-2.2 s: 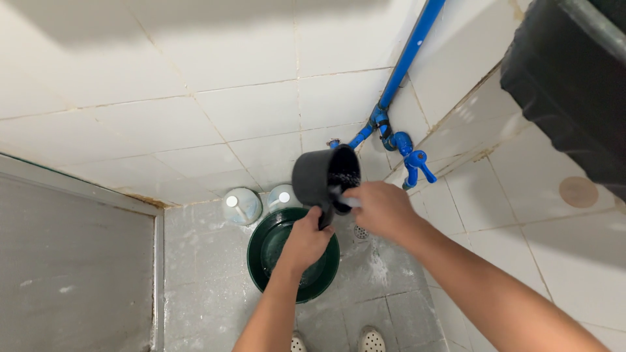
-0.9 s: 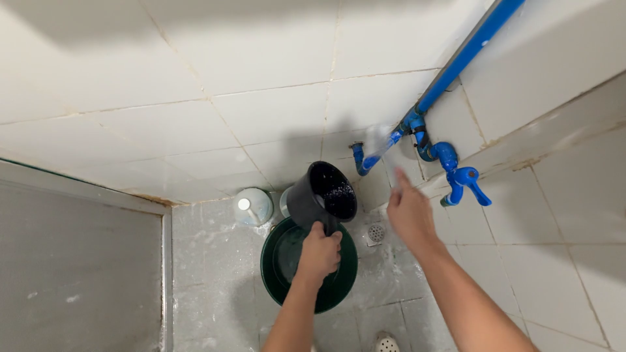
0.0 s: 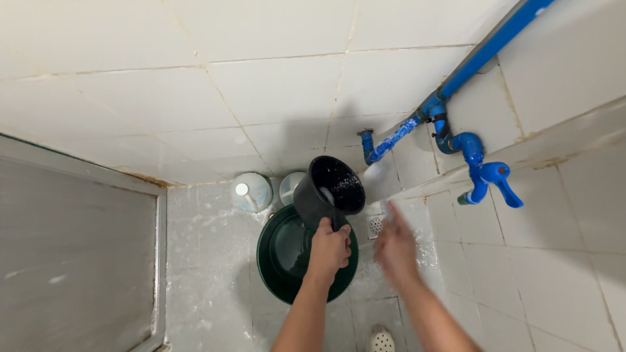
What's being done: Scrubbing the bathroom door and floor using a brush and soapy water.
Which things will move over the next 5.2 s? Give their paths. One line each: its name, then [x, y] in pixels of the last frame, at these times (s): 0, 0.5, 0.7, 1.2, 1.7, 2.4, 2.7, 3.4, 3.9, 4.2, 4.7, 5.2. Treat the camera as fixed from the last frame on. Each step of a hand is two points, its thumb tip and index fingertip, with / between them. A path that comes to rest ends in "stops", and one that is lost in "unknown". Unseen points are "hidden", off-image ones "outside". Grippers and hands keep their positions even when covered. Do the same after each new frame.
black plastic water dipper: [330, 192] [321, 191] [318, 190] [333, 193] [322, 206] [281, 251] [290, 245] [358, 230] [556, 290] outside outside outside
gray long-handled scrub brush: [383, 192] [395, 176] [390, 182] [397, 174] [400, 183] [396, 250] [394, 249] [407, 245] [544, 297] outside outside outside
left hand: [348, 226]/[339, 227] [338, 226]/[331, 228] [338, 224]/[330, 226] [349, 227]/[341, 229] [329, 234]/[328, 240] [298, 277]/[294, 275] [310, 264]/[302, 262] [349, 271]/[341, 275] outside/[534, 343] outside outside outside
right hand: [390, 211]/[397, 190] [398, 205]/[400, 188] [396, 203]/[400, 185] [405, 203]/[404, 183] [405, 199]/[405, 178] [403, 271]/[407, 253] [400, 273]/[404, 256] [409, 254]/[403, 254] [538, 308]/[537, 288] outside outside outside

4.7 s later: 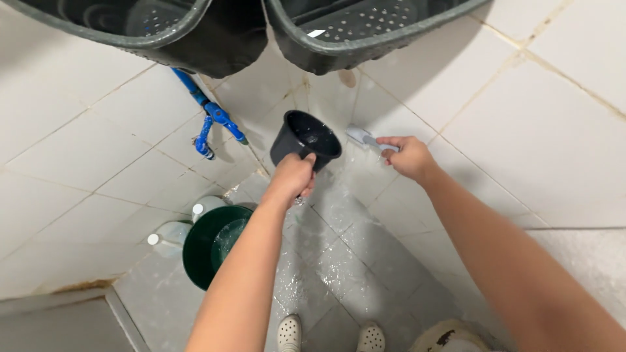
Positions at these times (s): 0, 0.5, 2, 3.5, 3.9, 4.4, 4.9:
black plastic water dipper: [305, 142] [336, 178] [353, 247] [246, 234] [244, 229] [364, 304] outside
gray long-handled scrub brush: [373, 143] [377, 203] [463, 320] [334, 258] [316, 259] [402, 342] outside
left hand: [315, 154]/[312, 175] [341, 215]/[327, 208] [336, 282]/[333, 279] [231, 253]/[228, 261] [220, 250]/[211, 253] [321, 308]/[306, 299] outside
right hand: [386, 155]/[379, 142] [378, 208]/[379, 205] [471, 350]/[476, 335] [342, 270]/[342, 265] [309, 283]/[314, 273] outside outside

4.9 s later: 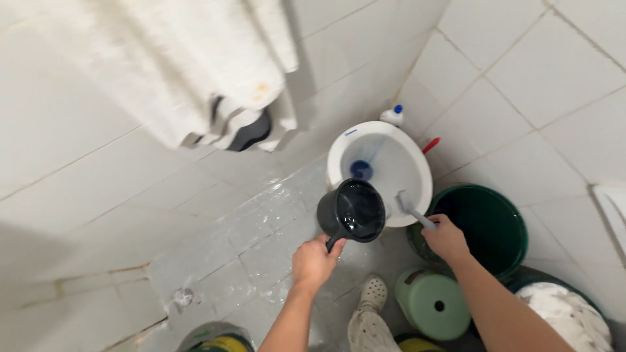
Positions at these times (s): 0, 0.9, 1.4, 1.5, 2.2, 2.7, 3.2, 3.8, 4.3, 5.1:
black plastic water dipper: [351, 210] [324, 189] [312, 160] [312, 153] [332, 122] [364, 125] [384, 131] [484, 41] outside outside
gray long-handled scrub brush: [417, 214] [375, 187] [356, 152] [346, 149] [364, 131] [412, 142] [431, 152] [551, 61] outside hidden
left hand: [342, 241]/[328, 248] [318, 216]/[309, 226] [313, 186]/[306, 196] [314, 177]/[309, 187] [345, 143]/[337, 149] [367, 144]/[358, 149] [386, 153]/[378, 157] [477, 70]/[465, 79] outside outside
right hand: [424, 230]/[430, 219] [384, 197]/[382, 189] [363, 169]/[357, 160] [360, 165]/[354, 157] [373, 142]/[368, 136] [417, 157]/[416, 147] [438, 169]/[439, 160] [564, 84]/[563, 70] outside unknown

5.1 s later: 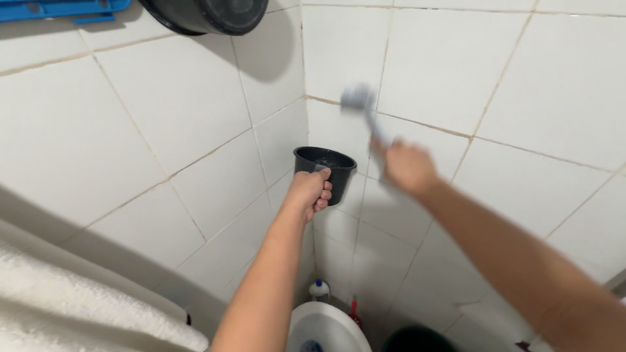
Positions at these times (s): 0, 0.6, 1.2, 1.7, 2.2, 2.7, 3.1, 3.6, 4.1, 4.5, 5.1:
black plastic water dipper: [325, 172] [330, 176] [344, 188] [351, 201] [316, 176] [312, 176] [339, 109] [348, 193] [366, 225] [355, 231] [375, 256]
gray long-handled scrub brush: [371, 121] [417, 78] [416, 191] [361, 189] [349, 157] [377, 204] [407, 220] [404, 188] [407, 241] [396, 270] [385, 302]
left hand: [328, 170]/[325, 181] [329, 174]/[327, 185] [346, 195]/[341, 202] [345, 209]/[338, 215] [322, 180]/[321, 188] [328, 179]/[331, 186] [375, 130]/[379, 135] [359, 183]/[368, 192] [375, 242]/[382, 243] [378, 244]/[399, 247] [388, 286]/[393, 297]
right hand: [395, 157]/[375, 132] [426, 140]/[413, 121] [438, 210]/[425, 188] [387, 183]/[369, 179] [367, 152]/[354, 146] [394, 203]/[386, 200] [423, 222]/[417, 213] [422, 192]/[411, 201] [359, 231]/[369, 246] [370, 240]/[379, 250] [399, 256]/[411, 266]

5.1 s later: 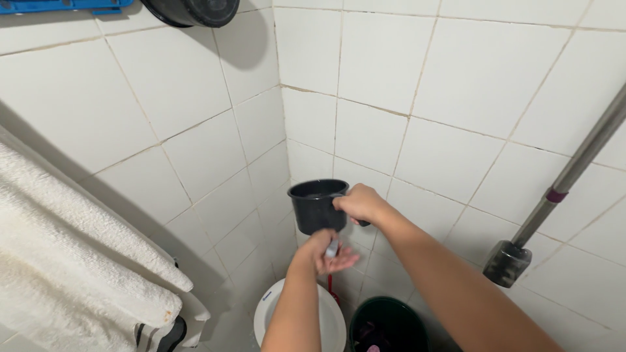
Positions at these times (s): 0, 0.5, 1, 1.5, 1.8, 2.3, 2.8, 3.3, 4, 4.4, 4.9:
black plastic water dipper: [319, 205] [328, 123] [324, 182] [356, 158] [354, 153] [334, 277] [323, 180] [318, 281] outside outside hidden
gray long-handled scrub brush: [332, 248] [289, 218] [274, 191] [276, 200] [288, 193] [266, 211] [266, 202] [250, 260] outside hidden hidden
left hand: [336, 236]/[338, 244] [291, 211]/[297, 220] [279, 193]/[285, 202] [280, 208]/[285, 212] [291, 202]/[297, 207] [271, 220]/[275, 224] [268, 212]/[271, 218] [251, 280]/[256, 282] outside unknown
right hand: [337, 204]/[346, 213] [362, 126]/[358, 135] [345, 181]/[351, 189] [389, 163]/[392, 170] [392, 158]/[393, 163] [354, 256]/[357, 258] [350, 162]/[348, 166] [314, 249]/[328, 253] outside unknown

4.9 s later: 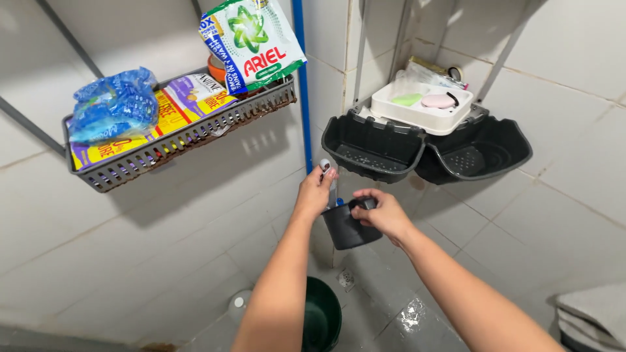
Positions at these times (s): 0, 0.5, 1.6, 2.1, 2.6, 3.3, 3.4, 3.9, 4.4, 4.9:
black plastic water dipper: [350, 225] [313, 228] [339, 225] [297, 278] [302, 303] [304, 306] [303, 310] [291, 315] [325, 299] [402, 283]
gray long-handled scrub brush: [330, 184] [286, 164] [300, 148] [311, 144] stops
left hand: [333, 169]/[332, 170] [281, 137]/[271, 138] [288, 116]/[290, 130] [275, 237]/[270, 241] [276, 297]/[270, 288] [277, 326]/[275, 316] [278, 325]/[276, 315] [280, 316]/[278, 306] [310, 291]/[309, 277] [386, 259]/[385, 252]
right hand: [355, 211]/[356, 196] [315, 167]/[320, 166] [328, 172]/[330, 173] [317, 268]/[316, 259] [311, 304]/[311, 308] [317, 324]/[318, 325] [316, 328]/[317, 326] [314, 325]/[314, 320] [364, 326]/[364, 321] [441, 301]/[445, 321]

